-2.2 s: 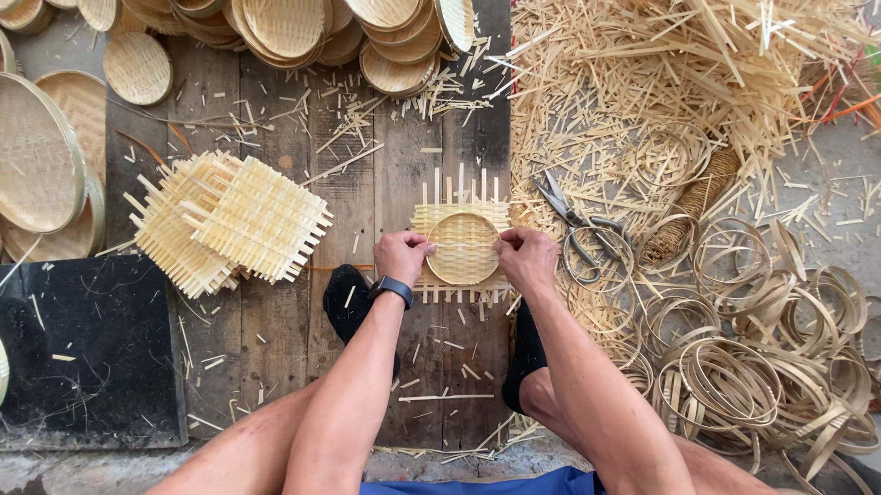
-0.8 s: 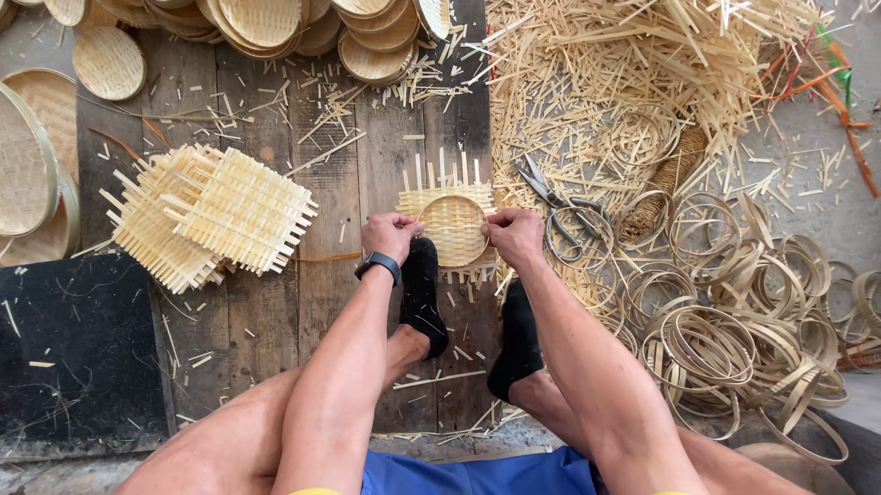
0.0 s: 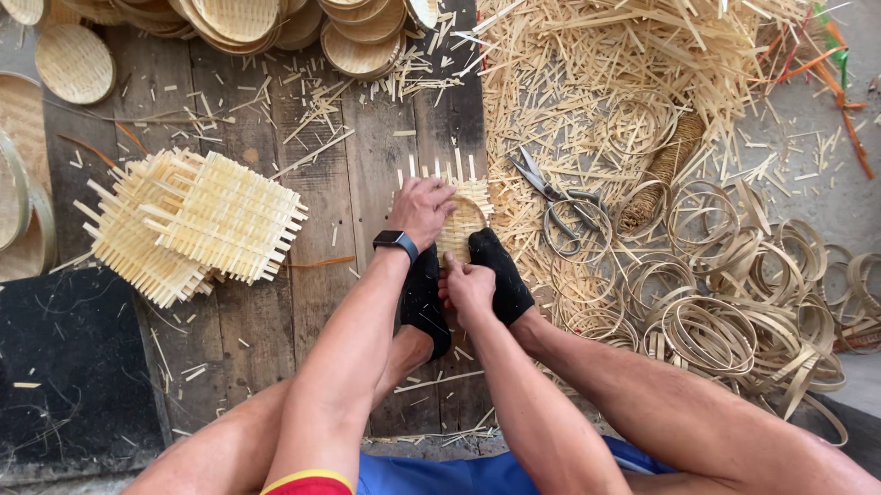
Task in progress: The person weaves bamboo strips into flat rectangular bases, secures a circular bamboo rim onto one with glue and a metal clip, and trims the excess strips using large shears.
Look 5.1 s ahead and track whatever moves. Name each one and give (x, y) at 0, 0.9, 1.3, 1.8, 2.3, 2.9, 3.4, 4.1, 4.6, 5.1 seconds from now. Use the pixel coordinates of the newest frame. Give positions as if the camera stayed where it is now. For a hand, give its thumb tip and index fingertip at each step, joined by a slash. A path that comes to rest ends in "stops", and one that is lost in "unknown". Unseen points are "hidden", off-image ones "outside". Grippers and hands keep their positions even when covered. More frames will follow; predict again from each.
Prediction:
woven bamboo mat shaped into a round tray: (452, 227) (456, 233) (452, 230) (451, 231) (445, 233) (446, 249) (452, 230) stops
round wooden mold with block handle: hidden hidden hidden hidden hidden (446, 248) (453, 227) stops
large metal shears: (555, 198) (555, 198) (555, 198) (555, 198) (555, 198) (555, 198) (555, 198) (553, 229) (512, 231) (513, 225)
left hand: (455, 206)/(454, 190) (453, 198)/(447, 200) (450, 197)/(448, 198) (452, 195)/(446, 200) (450, 220)/(446, 193) (450, 266)/(438, 236) (462, 246)/(460, 210) (470, 235)/(439, 214) (470, 231)/(443, 214) (469, 239)/(445, 212)
right hand: (443, 254)/(440, 278) (485, 209)/(487, 214) (476, 209)/(479, 217) (466, 203)/(469, 206) (656, 182)/(665, 187) (560, 296)/(583, 269) (556, 248)/(573, 221) (550, 266)/(562, 259) (521, 252)/(544, 246) (532, 234)/(547, 229)

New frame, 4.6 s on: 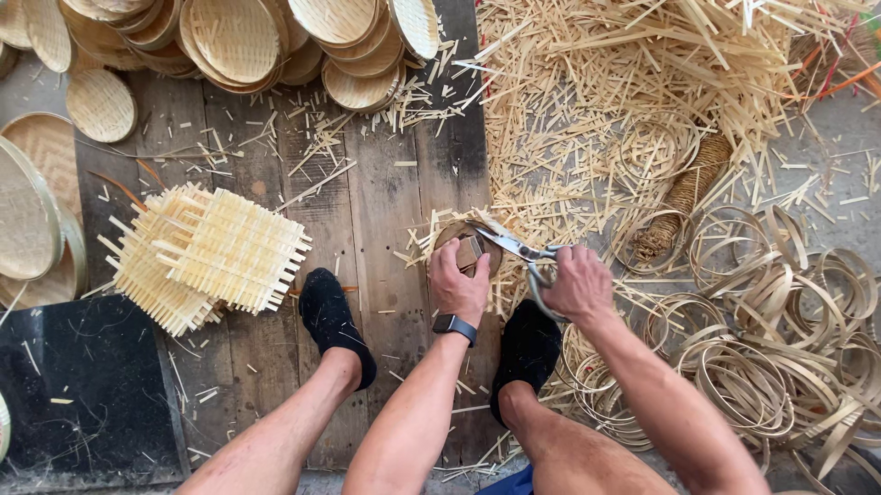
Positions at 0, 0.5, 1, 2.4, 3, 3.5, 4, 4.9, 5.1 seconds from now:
round wooden mold with block handle: (465, 253) (468, 254) (469, 257) (467, 262) (466, 265) (466, 267) (465, 270) (472, 276) (472, 272)
large metal shears: (530, 256) (532, 249) (538, 247) (530, 244) (538, 246) (539, 248) (534, 248) (555, 215) (555, 215)
small bunch of bamboo offcuts: hidden hidden hidden hidden hidden hidden (484, 284) (487, 249) (511, 127)
left hand: (484, 257)/(455, 240) (484, 265)/(458, 238) (479, 276)/(472, 243) (475, 285)/(473, 251) (467, 283)/(470, 252) (455, 287)/(477, 263) (463, 283)/(480, 271) (470, 294)/(479, 260) (471, 293)/(479, 260)
right hand: (543, 276)/(570, 269) (557, 256)/(574, 250) (568, 252)/(581, 247) (558, 248)/(572, 243) (568, 254)/(582, 246) (568, 257)/(582, 248) (564, 252)/(577, 248) (507, 255)/(508, 260) (507, 226)/(512, 215)

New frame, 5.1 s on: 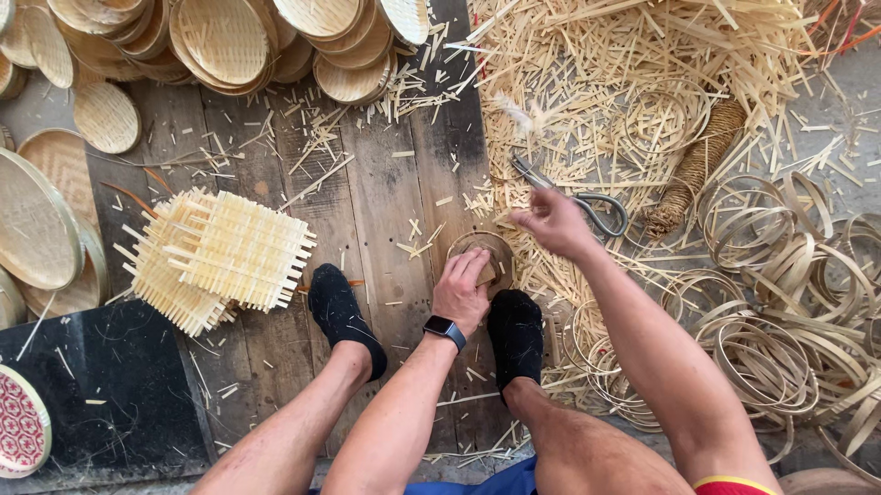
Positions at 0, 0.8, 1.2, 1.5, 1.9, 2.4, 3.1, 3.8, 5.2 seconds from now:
woven bamboo mat shaped into a round tray: hidden hidden hidden hidden hidden hidden (430, 266) (278, 64) (233, 37)
round wooden mold with block handle: (480, 264) (480, 272) (482, 273) (479, 275) (470, 255) (482, 262) (502, 273) (488, 280) (450, 252)
left hand: (480, 285)/(487, 251) (460, 258)/(455, 250) (462, 258)/(455, 252) (447, 261)/(442, 253) (450, 276)/(454, 277) (452, 286)/(453, 277) (382, 248)/(407, 244) (239, 142)/(263, 139) (268, 263)/(268, 272)
right hand: (515, 215)/(521, 203) (503, 248)/(506, 250) (503, 248)/(509, 249) (510, 271)/(511, 270) (500, 263)/(506, 267) (484, 269)/(508, 255) (526, 273)/(514, 273) (503, 276)/(499, 273) (471, 263)/(470, 268)

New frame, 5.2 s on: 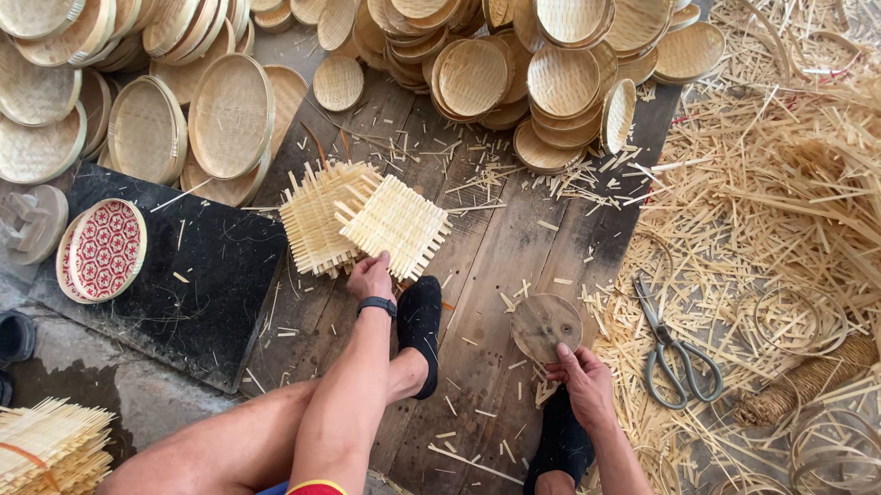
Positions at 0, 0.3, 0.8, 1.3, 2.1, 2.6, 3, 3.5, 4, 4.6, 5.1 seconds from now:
square woven bamboo mat: (395, 226) (449, 217) (483, 255) (490, 241) stops
square woven bamboo mat: (325, 220) (325, 220) (325, 220) (325, 220) (484, 199) (552, 335) (538, 332) (540, 332) (550, 336) (549, 333) (572, 330)
circular bamboo rim: (656, 266) (656, 266) (656, 266) (656, 266) (656, 266) (656, 266) (656, 266) (656, 266) (656, 266) (670, 276) (698, 309)
left hand: (385, 252)/(379, 259) (410, 237)/(405, 237) (469, 304)/(480, 271) (465, 295)/(470, 284) (457, 218)/(467, 211) (532, 368)/(540, 336) (518, 323)/(513, 314) (514, 322)/(515, 310) (516, 325)/(515, 313) (520, 321)/(511, 300) (551, 295)/(546, 278)
right hand: (563, 347)/(555, 351) (566, 348)/(558, 349) (566, 350)/(557, 353) (566, 352)/(556, 356) (575, 351)/(568, 350) (579, 348)/(583, 339) (577, 345)/(580, 336) (578, 349)/(587, 346) (585, 351)/(593, 343) (646, 320)/(652, 313) (690, 334)/(686, 332)

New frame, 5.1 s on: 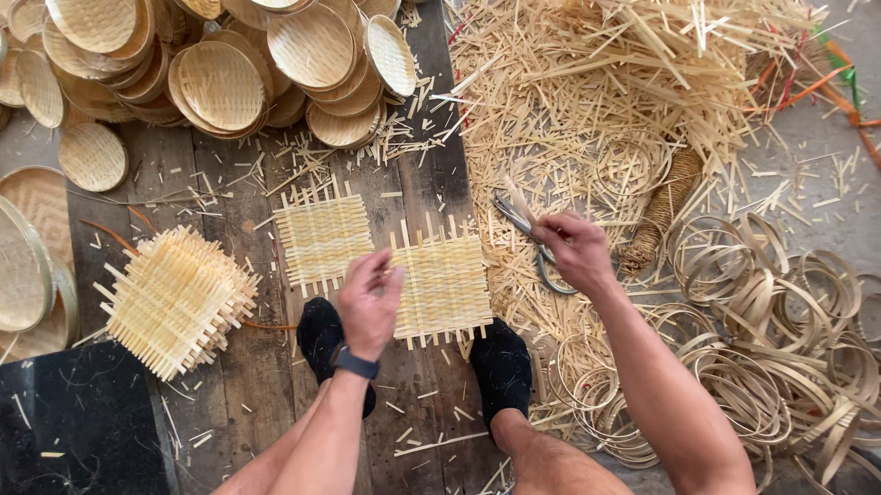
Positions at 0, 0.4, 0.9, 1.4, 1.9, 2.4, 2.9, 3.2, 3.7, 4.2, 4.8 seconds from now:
circular bamboo rim: (524, 217) (487, 282) (489, 345) (483, 344) (467, 353) (437, 336) (442, 290) (448, 288) (444, 286) (441, 282) (446, 287)
left hand: (402, 269)/(392, 253) (453, 264)/(463, 253) (444, 235)/(457, 299) (422, 246)/(450, 291) (425, 285)/(434, 307) (409, 276)/(395, 299) (404, 282)/(401, 277) (417, 288)/(410, 274) (411, 286)/(406, 279) stops
right hand: (543, 233)/(540, 232) (530, 276)/(528, 257) (475, 299)/(460, 281) (463, 291)/(455, 276) (496, 285)/(483, 304) (453, 279)/(494, 302) (478, 275)/(484, 271) (483, 278)/(488, 268) (479, 275)/(482, 267) stops

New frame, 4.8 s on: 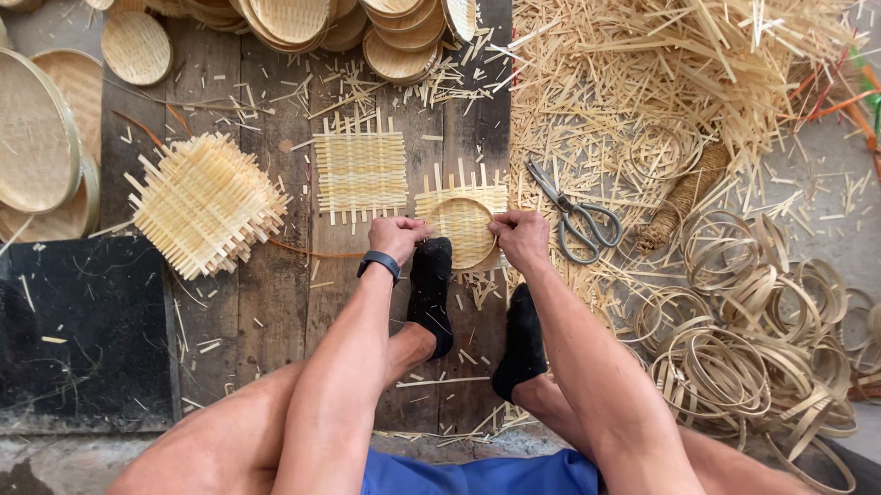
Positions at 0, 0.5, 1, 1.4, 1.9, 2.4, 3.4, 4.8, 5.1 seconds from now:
round wooden mold with block handle: hidden hidden hidden hidden hidden (468, 225) (480, 222) (486, 233) (484, 234)
large metal shears: (566, 205) (566, 205) (566, 205) (566, 205) (566, 205) (566, 205) (588, 285) (557, 235) (543, 231)
square woven bamboo mat: (463, 228) (463, 228) (474, 229) (468, 223) (467, 224) (470, 234) (486, 225) (489, 234) (489, 236)
left hand: (427, 231)/(420, 226) (433, 231)/(424, 228) (473, 201)/(471, 197) (464, 191)/(460, 197) (464, 193)/(455, 196) (472, 255)/(486, 263) (495, 235)/(469, 213) (482, 250)/(487, 218) (470, 247)/(493, 216)
right hand: (491, 224)/(496, 218) (494, 226)/(495, 225) (465, 263)/(461, 273) (491, 211)/(494, 222) (499, 195)/(504, 215) (616, 246)/(618, 247) (574, 307)/(593, 308) (573, 245)/(588, 241) (569, 242)/(580, 236)

